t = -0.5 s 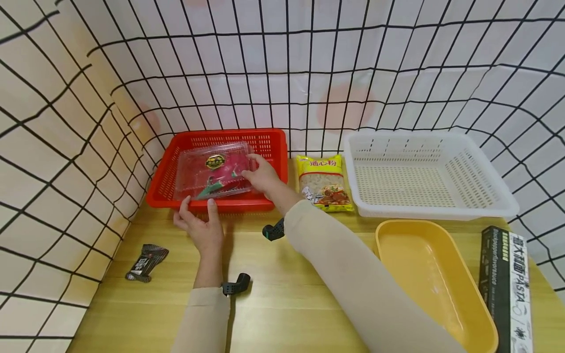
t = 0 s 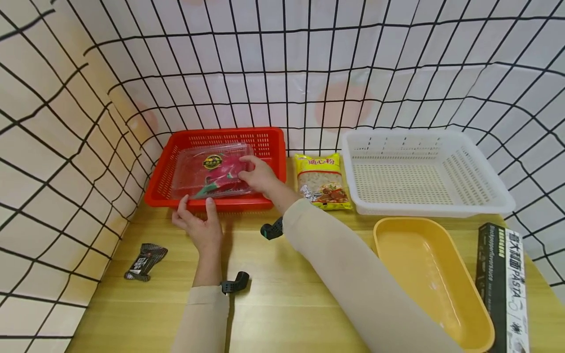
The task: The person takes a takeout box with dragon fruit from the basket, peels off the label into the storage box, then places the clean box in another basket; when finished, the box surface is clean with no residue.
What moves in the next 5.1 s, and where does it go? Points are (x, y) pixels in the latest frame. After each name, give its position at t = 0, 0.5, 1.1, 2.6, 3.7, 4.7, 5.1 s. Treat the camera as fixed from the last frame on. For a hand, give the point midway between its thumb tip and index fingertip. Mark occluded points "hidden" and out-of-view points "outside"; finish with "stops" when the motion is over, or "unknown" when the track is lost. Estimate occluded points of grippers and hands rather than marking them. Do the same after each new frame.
clear plastic box with dragon fruit: (213, 171) (217, 159) (215, 147) (288, 249) (307, 260) stops
black and gold sticker label: (212, 162) (215, 148) (227, 134) (296, 240) (309, 248) stops
left hand: (203, 197) (204, 196) (203, 195) (202, 195) (203, 195) (226, 212) (255, 226)
right hand: (244, 166) (246, 155) (268, 161) (344, 257) (356, 259) (353, 241) (333, 232)

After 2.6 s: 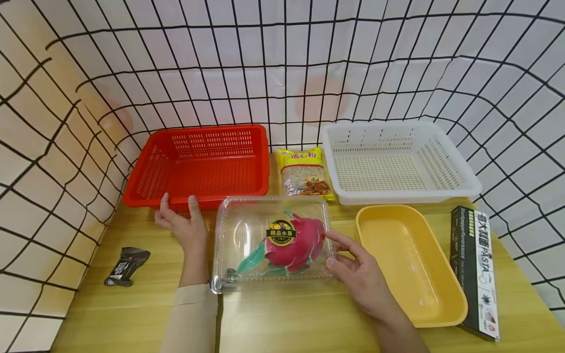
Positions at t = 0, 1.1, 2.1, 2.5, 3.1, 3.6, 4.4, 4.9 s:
clear plastic box with dragon fruit: (273, 242) (293, 252) stops
black and gold sticker label: (281, 232) (294, 240) stops
left hand: (184, 194) (184, 194) (209, 210) (239, 222) (258, 230) stops
right hand: (328, 246) (340, 247) (336, 230) (316, 223) (294, 229) stops

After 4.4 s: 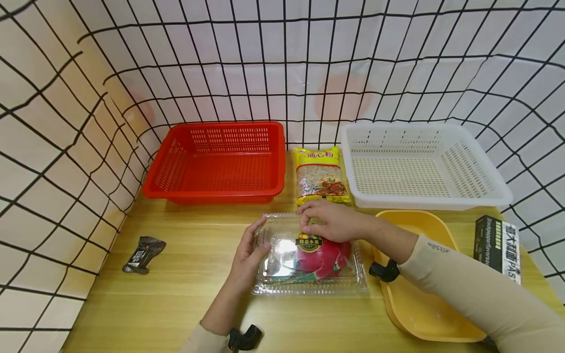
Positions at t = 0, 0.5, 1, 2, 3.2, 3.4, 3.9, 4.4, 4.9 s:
black and gold sticker label: (309, 241) (309, 242) (310, 241) (326, 229) (412, 252) (412, 256) (402, 260) stops
right hand: (308, 232) (310, 231) (311, 229) (329, 219) (412, 240) (414, 243) (415, 242) (433, 212) (435, 188)

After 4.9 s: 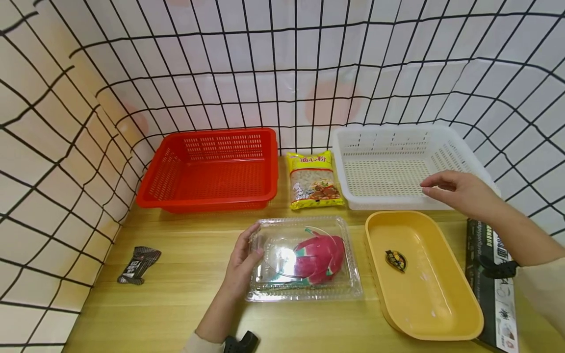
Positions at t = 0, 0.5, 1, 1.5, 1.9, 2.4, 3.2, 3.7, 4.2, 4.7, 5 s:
clear plastic box with dragon fruit: (304, 259) (303, 258) (302, 259) (302, 259) (303, 259) (296, 259) (296, 235) (298, 195) (328, 167) (351, 156) (362, 151)
left hand: (265, 237) (265, 236) (265, 237) (265, 235) (264, 232) (259, 231) (246, 214) (251, 185) (285, 153) (319, 130) (335, 125)
right hand: (424, 188) (413, 196) (407, 203) stops

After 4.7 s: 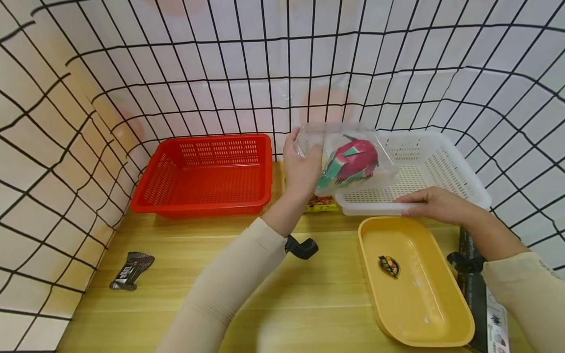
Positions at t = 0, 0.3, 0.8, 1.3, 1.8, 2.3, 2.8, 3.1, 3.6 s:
clear plastic box with dragon fruit: (343, 161) (354, 156) (369, 164) (372, 167) (384, 168) (391, 171) stops
left hand: (312, 135) (328, 130) (358, 133) (363, 141) (367, 155) (374, 162) (367, 159) (358, 165) (335, 198)

